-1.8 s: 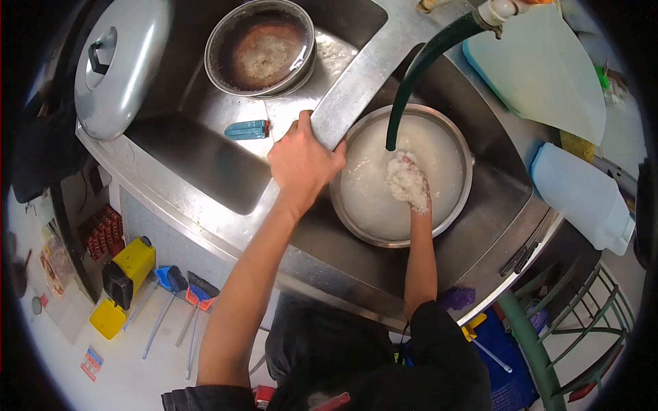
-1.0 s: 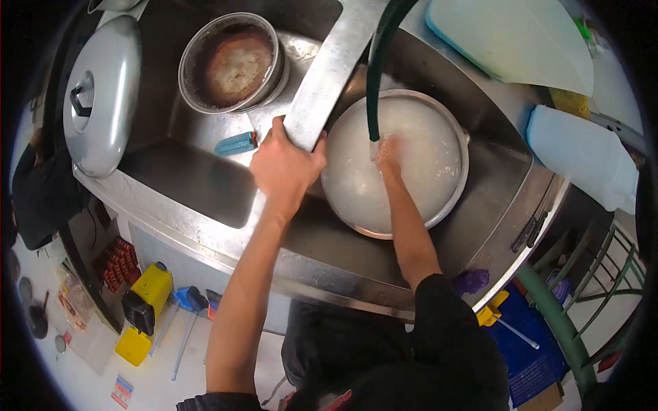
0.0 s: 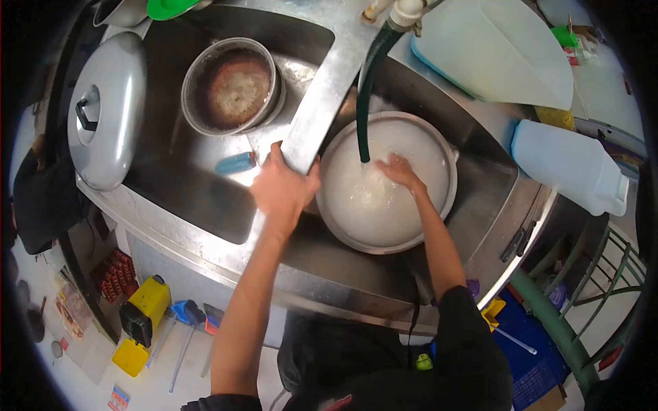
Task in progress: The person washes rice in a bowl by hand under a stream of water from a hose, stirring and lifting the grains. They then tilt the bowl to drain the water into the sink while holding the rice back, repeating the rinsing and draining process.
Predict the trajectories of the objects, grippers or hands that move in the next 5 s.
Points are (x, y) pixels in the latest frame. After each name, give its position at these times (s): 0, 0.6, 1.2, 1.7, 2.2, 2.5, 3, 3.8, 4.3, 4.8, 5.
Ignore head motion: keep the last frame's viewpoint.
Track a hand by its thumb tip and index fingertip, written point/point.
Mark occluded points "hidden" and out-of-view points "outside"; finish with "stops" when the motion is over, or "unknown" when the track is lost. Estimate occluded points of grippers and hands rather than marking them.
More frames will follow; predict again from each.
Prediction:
white rice: (378, 187) (382, 185) (385, 178) (381, 186) (396, 181) (388, 176) (397, 187) (383, 188) (395, 186) (400, 178) (399, 170)
left hand: (313, 161)/(280, 150) (318, 159)/(284, 150) (321, 164)/(310, 143) (373, 167)/(378, 149) (372, 152)/(364, 139) (359, 150)/(349, 134) (380, 158)/(373, 155) (371, 158)/(361, 155) (393, 160)/(382, 158) (393, 154)/(383, 145) (390, 160)/(385, 151)
right hand: (379, 163)/(389, 158) (418, 147)/(416, 150) (404, 165)/(406, 159) (424, 191)/(428, 185) (421, 187)/(419, 175) (411, 179)/(402, 167) (423, 178)/(417, 170) (416, 196)/(401, 191) (414, 183)/(399, 173) (408, 169)/(412, 168) (398, 178)/(406, 175)

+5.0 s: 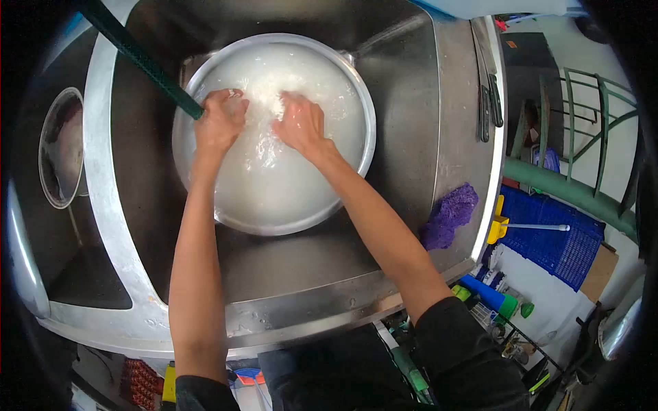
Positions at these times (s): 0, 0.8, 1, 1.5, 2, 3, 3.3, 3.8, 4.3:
white rice: (269, 107) (263, 122) (258, 121) (272, 121) (278, 123) (280, 95) (274, 124) (275, 137) (277, 139)
left hand: (246, 101)/(237, 95) (234, 136)/(225, 114) (231, 132)/(226, 113) (229, 113)/(213, 101) (230, 102)/(234, 106) (237, 100)/(222, 85) (236, 114)/(217, 103) (240, 128)/(235, 136) (207, 134)/(231, 134)
right hand: (275, 116)/(286, 108) (265, 131)/(268, 127) (269, 124)/(271, 119) (319, 91)/(321, 85) (293, 115)/(290, 108) (293, 82)/(303, 56) (336, 117)/(336, 106) (310, 153)/(297, 155) (296, 131)/(283, 130)

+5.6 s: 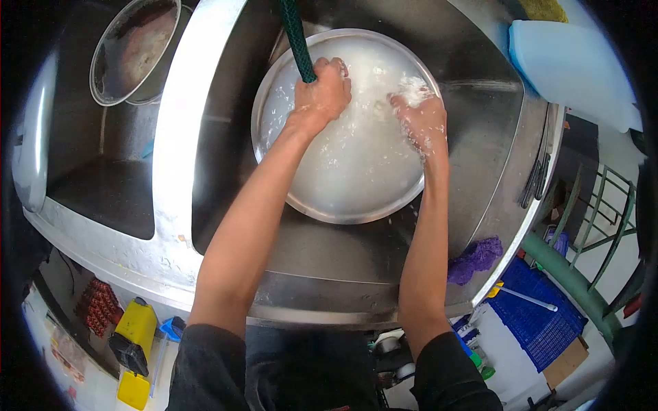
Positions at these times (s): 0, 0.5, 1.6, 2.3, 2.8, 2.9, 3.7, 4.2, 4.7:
white rice: (380, 101) (371, 105) (332, 109) (372, 114) (370, 121) (368, 122) (365, 137) (353, 126) hidden
left hand: (347, 81)/(338, 70) (331, 66)/(326, 69) (333, 87)/(339, 78) (342, 82)/(319, 56) (331, 76)/(314, 42) (327, 76)/(314, 38) (344, 101)/(354, 53) (348, 101)/(351, 80) (347, 108)/(348, 85)
right hand: (393, 96)/(405, 99) (393, 114)/(402, 118) (313, 101)/(314, 98) (394, 109)/(398, 107) (354, 120)/(357, 116) (345, 121)/(347, 117) (347, 120)/(359, 125) (341, 127)/(348, 114) (370, 84)/(375, 83)

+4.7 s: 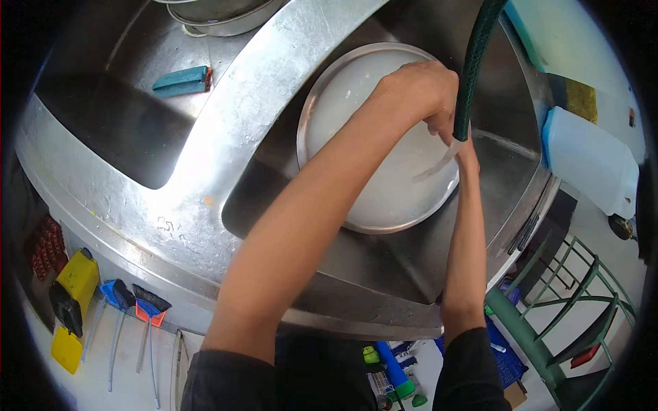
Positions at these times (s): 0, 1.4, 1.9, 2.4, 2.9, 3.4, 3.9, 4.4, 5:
white rice: hidden (413, 154) (411, 164) (387, 148) (369, 137) (381, 127) (381, 121) (420, 162) (425, 154)
left hand: (429, 126)/(433, 106) (431, 119)/(435, 110) (437, 125)/(432, 108) (434, 123)/(436, 109) (436, 118)/(442, 106) (443, 123)/(448, 113) (439, 119)/(443, 110) (435, 120)/(442, 112) (438, 119)/(436, 106)
right hand: (435, 111)/(435, 111) (426, 139)/(411, 125) (437, 166)/(437, 160) (388, 191)/(360, 193) (383, 162)/(364, 151) (401, 169)/(385, 156) (413, 225)/(403, 207) (426, 136)/(414, 126) (423, 147)/(426, 140)

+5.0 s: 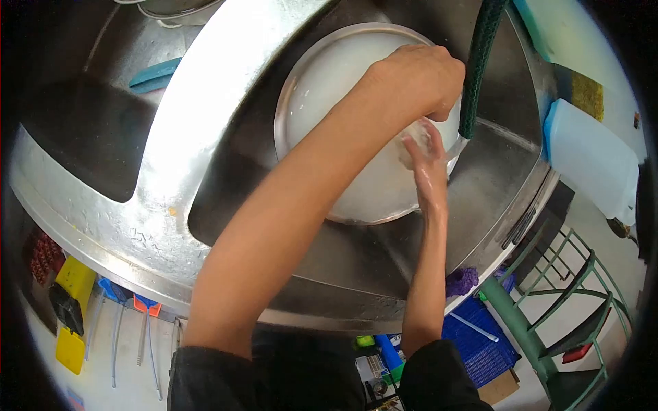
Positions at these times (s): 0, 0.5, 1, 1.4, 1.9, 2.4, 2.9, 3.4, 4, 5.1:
white rice: (414, 144) (403, 156) hidden hidden hidden (351, 103) (408, 155) (410, 166) hidden hidden
right hand: (412, 136)/(417, 128) (444, 134)/(438, 131) (426, 117)/(418, 112) (402, 123)/(393, 117) (388, 125)/(378, 116) (404, 141)/(396, 128) (401, 121)/(419, 113) (440, 156)/(434, 149) (384, 164)/(359, 152) (362, 123)/(342, 115)

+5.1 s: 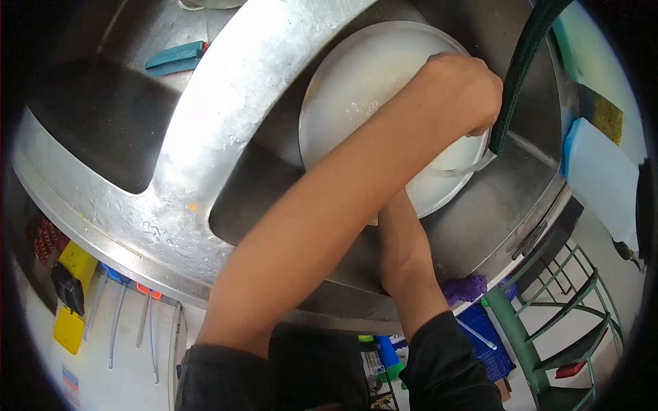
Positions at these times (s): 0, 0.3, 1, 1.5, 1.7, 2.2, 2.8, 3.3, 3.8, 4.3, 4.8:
large round metal bowl: (394, 123) (394, 123) (394, 123) (394, 123) (394, 123) (394, 123) (396, 123) (396, 116) stops
dark green hose: (515, 72) (515, 72) (515, 72) (515, 72) (515, 72) (496, 61) (524, 11) (519, 17) stops
white rice: hidden hidden hidden (441, 159) (434, 152) (410, 130) (369, 97) stops
left hand: (462, 123)/(463, 108) (463, 123)/(469, 111) (467, 124)/(469, 108) (453, 120)/(461, 104) (456, 123)/(465, 101) (529, 75)/(491, 54) (504, 79)/(496, 68) (498, 83)/(490, 69) (496, 83)/(486, 68) (499, 88)/(491, 73) (505, 86)/(491, 74)
right hand: (386, 121)/(366, 111) (390, 125)/(370, 113) (428, 120)/(413, 115) (440, 145)/(441, 137) (457, 143)/(460, 129) (440, 140)/(435, 144) (415, 208)/(404, 208) (420, 203)/(415, 210) (423, 203)/(418, 209) (424, 203)/(421, 211) (429, 203)/(424, 212)

